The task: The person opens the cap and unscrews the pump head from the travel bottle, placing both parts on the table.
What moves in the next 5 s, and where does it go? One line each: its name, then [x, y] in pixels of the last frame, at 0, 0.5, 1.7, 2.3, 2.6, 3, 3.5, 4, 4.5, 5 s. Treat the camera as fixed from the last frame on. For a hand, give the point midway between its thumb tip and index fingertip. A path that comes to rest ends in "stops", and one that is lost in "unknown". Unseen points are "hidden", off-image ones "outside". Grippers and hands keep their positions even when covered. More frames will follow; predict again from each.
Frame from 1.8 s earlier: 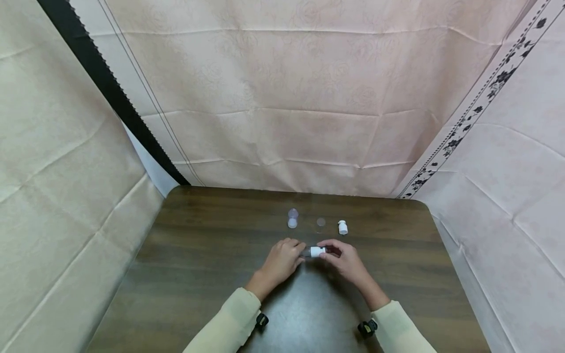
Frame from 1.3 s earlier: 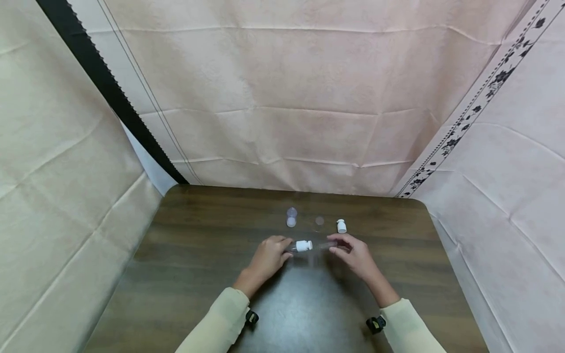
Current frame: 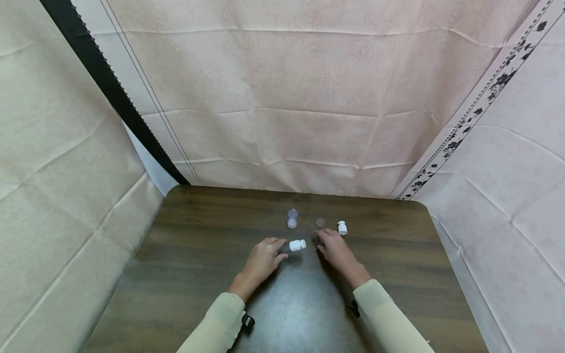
clear plastic travel bottle: [283, 249] [283, 248] [299, 246] [305, 250] [308, 251] stops
white pump head: [298, 245] [296, 245] [312, 245] [319, 250] [322, 250] stops
left hand: [285, 248] [285, 249] [299, 246] [304, 249] [308, 250] [309, 252] stops
right hand: [314, 239] [315, 239] [316, 240] [314, 247] [317, 248] [317, 251] [317, 252] [321, 245] [320, 248] [320, 250]

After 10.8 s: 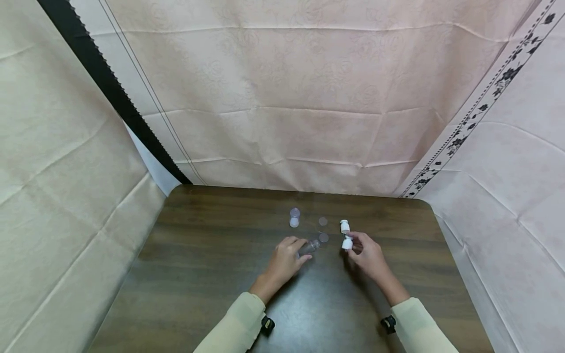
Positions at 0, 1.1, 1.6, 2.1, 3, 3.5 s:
clear plastic travel bottle: [307, 248] [306, 246] [305, 247] [304, 246] [298, 241] [295, 237]
left hand: [307, 250] [306, 248] [305, 247] [304, 247] [300, 240] [296, 236]

